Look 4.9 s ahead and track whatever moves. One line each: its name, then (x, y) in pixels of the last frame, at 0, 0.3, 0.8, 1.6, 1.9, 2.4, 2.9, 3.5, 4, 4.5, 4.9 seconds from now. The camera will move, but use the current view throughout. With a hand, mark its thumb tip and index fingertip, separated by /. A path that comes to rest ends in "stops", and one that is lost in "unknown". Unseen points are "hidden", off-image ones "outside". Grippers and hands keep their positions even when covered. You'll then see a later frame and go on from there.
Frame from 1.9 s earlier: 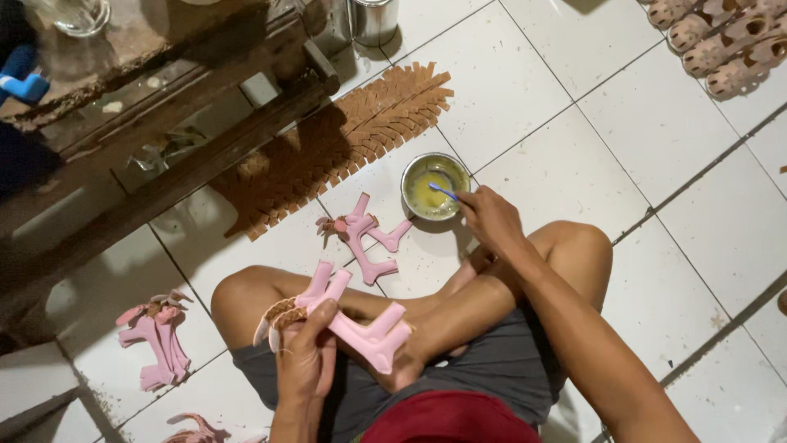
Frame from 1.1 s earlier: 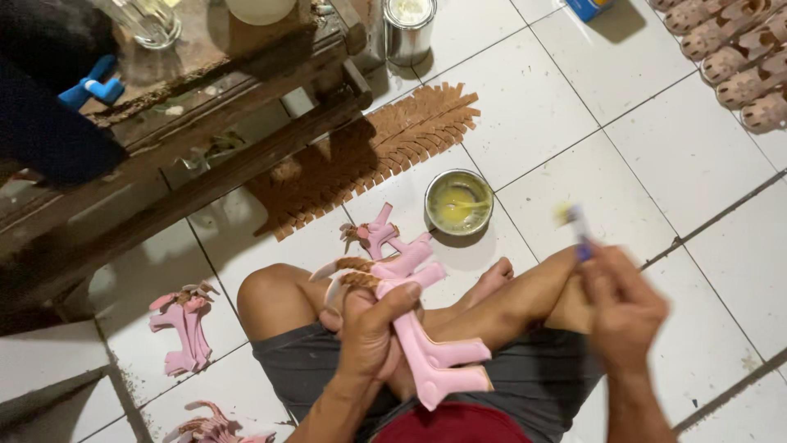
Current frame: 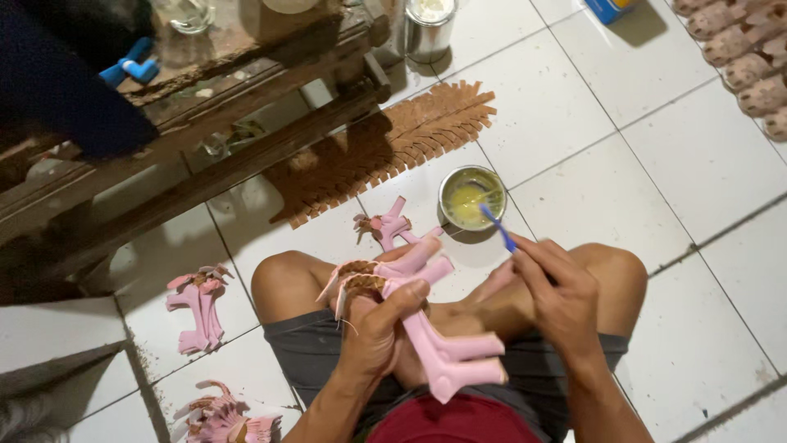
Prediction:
blue toothbrush: (502, 230) (472, 268) (476, 270) (500, 269) (718, 233) (614, 230) (487, 269) (480, 268) (477, 276) (483, 244) (488, 209)
pair of pink sandal straps: (418, 322) (423, 310) (423, 313) (398, 284) (390, 314) (397, 300) (379, 270) (385, 285) (376, 279) (375, 281) (319, 275)
left hand: (417, 287)/(420, 244) (427, 277)/(429, 244) (429, 276)/(425, 240) (442, 307)/(428, 256) (389, 295)/(397, 269) (401, 290)/(402, 262) (409, 287)/(415, 260) (440, 309)/(442, 275) (428, 302)/(432, 265) (423, 307)/(431, 273) (373, 273)/(368, 239)
right hand: (516, 261)/(510, 236) (491, 291)/(481, 270) (495, 287)/(491, 261) (482, 283)/(476, 269) (743, 233)/(717, 209) (630, 235)/(602, 223) (504, 291)/(493, 268) (464, 285)/(461, 289) (496, 294)/(485, 270) (502, 266)/(492, 246) (494, 216)/(492, 209)

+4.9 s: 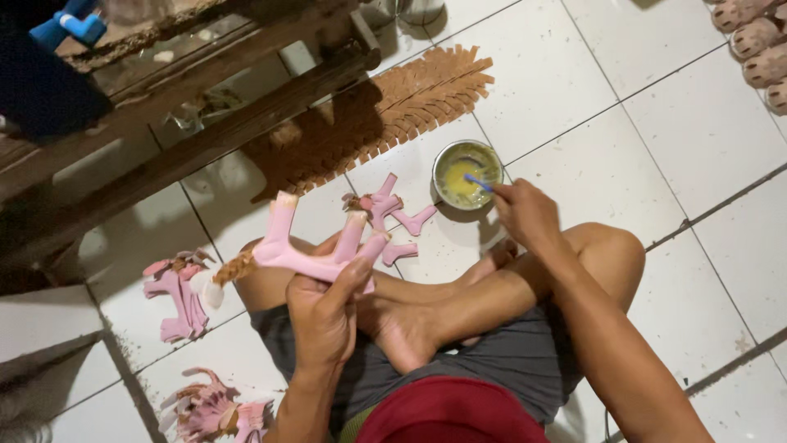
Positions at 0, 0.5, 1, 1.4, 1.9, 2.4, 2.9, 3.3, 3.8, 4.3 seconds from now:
blue toothbrush: (484, 186) (563, 187) (477, 250) (502, 242) (592, 244) (546, 273) (690, 321) (656, 320) (621, 320) (610, 318)
pair of pink sandal straps: (307, 262) (308, 260) (365, 252) (366, 249) (380, 240) (465, 235) (579, 246) (722, 358) (694, 368) (705, 348)
left hand: (365, 259)/(359, 222) (358, 260)/(347, 227) (428, 260)/(420, 218) (426, 260)/(418, 222) (441, 247)/(437, 211) (510, 249)/(524, 228) (585, 255)/(577, 233) (721, 368)/(725, 352) (689, 370)/(684, 361) (681, 360)/(696, 331)
right hand: (491, 193)/(488, 186) (567, 194)/(565, 185) (498, 266)/(491, 244) (513, 263)/(507, 239) (554, 249)/(547, 243) (504, 269)/(500, 266) (674, 307)/(655, 290) (653, 325)/(640, 314) (627, 320)/(626, 317) (614, 314)/(611, 315)

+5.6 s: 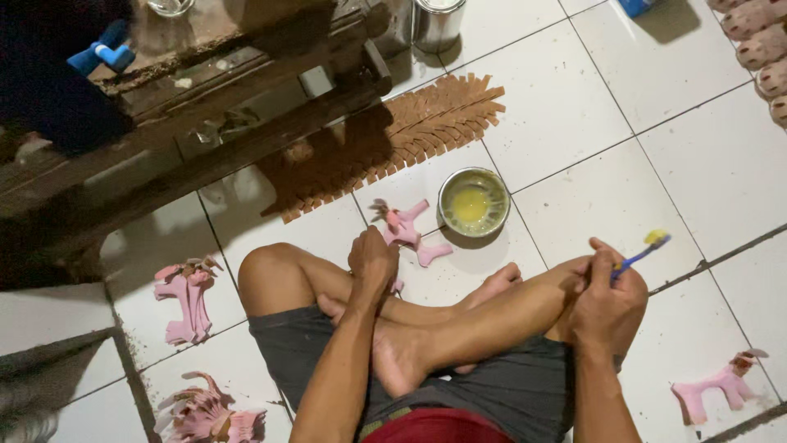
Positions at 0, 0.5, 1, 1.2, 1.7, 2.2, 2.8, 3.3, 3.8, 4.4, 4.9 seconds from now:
blue toothbrush: (632, 260) (547, 268) (485, 281) (504, 289) (514, 293) (508, 297) (730, 429) (645, 376) (672, 375) outside hidden
pair of pink sandal straps: (398, 231) (379, 257) (387, 262) (410, 263) (412, 267) (420, 294) (419, 291) (506, 270) (477, 328) (395, 257) (431, 250)
left hand: (394, 241)/(378, 235) (374, 255)/(378, 255) (393, 280)/(387, 246) (410, 271)/(420, 236) (385, 238)/(407, 211) (401, 270)/(417, 245) (417, 275)/(438, 247) (503, 255)/(513, 250) (473, 307)/(476, 297) (388, 239)/(399, 224) (418, 262)/(435, 261)
right hand: (603, 251)/(591, 243) (523, 271)/(514, 265) (456, 296)/(445, 276) (463, 292)/(463, 285) (481, 295)/(474, 295) (477, 303)/(472, 299) (716, 392)/(687, 383) (613, 341)/(594, 345) (664, 356)/(636, 345) outside unknown

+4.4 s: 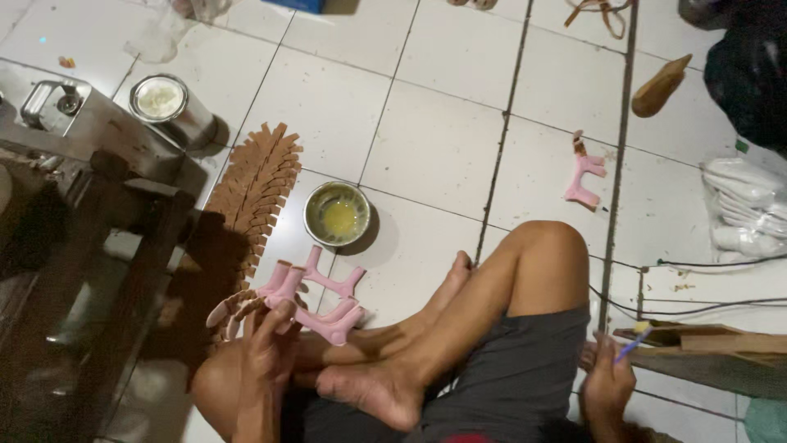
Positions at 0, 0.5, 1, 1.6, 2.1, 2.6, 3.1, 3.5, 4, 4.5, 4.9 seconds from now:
blue toothbrush: (627, 348) hidden hidden (399, 235) (409, 234) (347, 214) (443, 166) (360, 236) (371, 244) (375, 250) (387, 230)
pair of pink sandal straps: (301, 313) (330, 289) (327, 277) (354, 313) (348, 318) (298, 328) (297, 320) (333, 318) (325, 323) (324, 311) (323, 312)
left hand: (285, 305)/(285, 287) (326, 297)/(339, 284) (314, 272)/(316, 259) (338, 296)/(335, 287) (329, 292)/(325, 274) (273, 316)/(268, 298) (281, 297)/(277, 268) (322, 288)/(316, 256) (316, 294)/(311, 253) (311, 286)/(319, 249) (313, 282)/(323, 246)

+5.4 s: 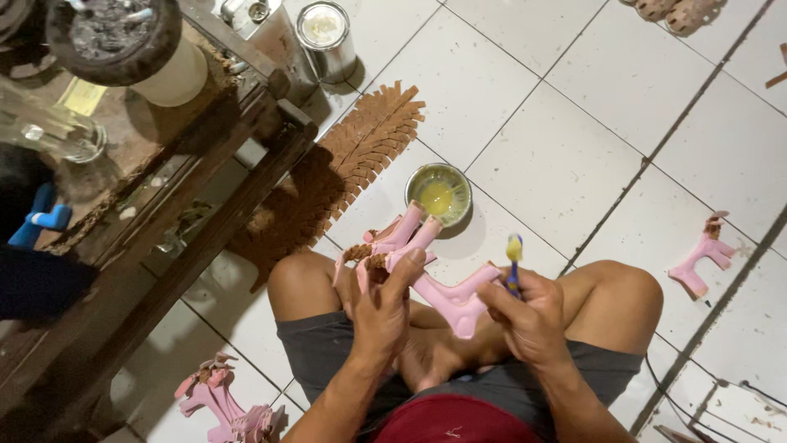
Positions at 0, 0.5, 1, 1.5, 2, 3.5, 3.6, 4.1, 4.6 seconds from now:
blue toothbrush: (514, 268) (450, 203) (576, 201) (481, 252) (515, 245) (695, 340) (698, 351) (664, 360) (649, 357)
pair of pink sandal straps: (424, 283) (345, 269) (336, 265) (378, 259) (368, 262) (526, 241) (565, 242) (704, 289) (691, 286)
left hand: (418, 258)/(415, 232) (372, 283)/(373, 264) (381, 278)/(383, 250) (431, 283)/(436, 251) (423, 276)/(427, 239) (532, 266)/(532, 249) (563, 272)/(559, 251) (672, 307)/(695, 289) (666, 315)/(655, 289)
right hand: (490, 281)/(483, 277) (459, 211)/(456, 203) (578, 221)/(577, 208) (504, 273)/(495, 250) (529, 263)/(524, 241) (684, 362)/(692, 348) (684, 368)/(693, 356) (670, 376)/(662, 353) (653, 371)/(646, 349)

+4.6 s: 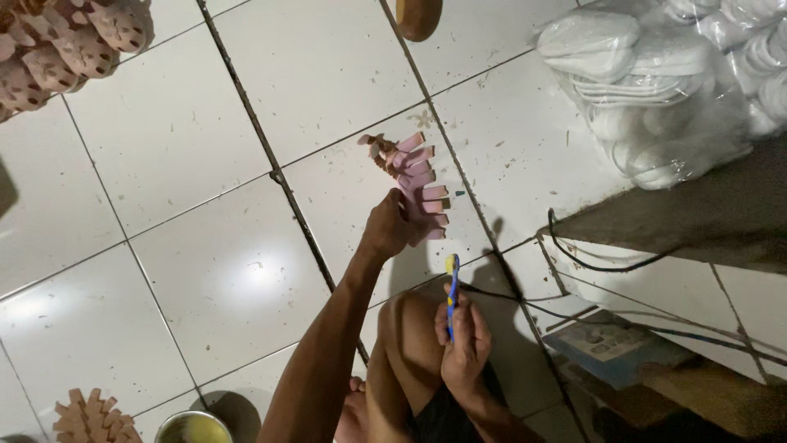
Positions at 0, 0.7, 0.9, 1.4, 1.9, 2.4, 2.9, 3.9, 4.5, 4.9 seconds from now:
blue toothbrush: (453, 295) (447, 272) (442, 258) (430, 237) (315, 313) outside outside outside outside outside
left hand: (435, 226)/(411, 210) (291, 364)/(275, 348) outside outside outside outside outside outside outside outside
right hand: (464, 308)/(447, 288) (456, 291)/(442, 276) (450, 281)/(438, 264) (434, 262)/(426, 251) (330, 335)/(324, 318) outside outside outside outside outside

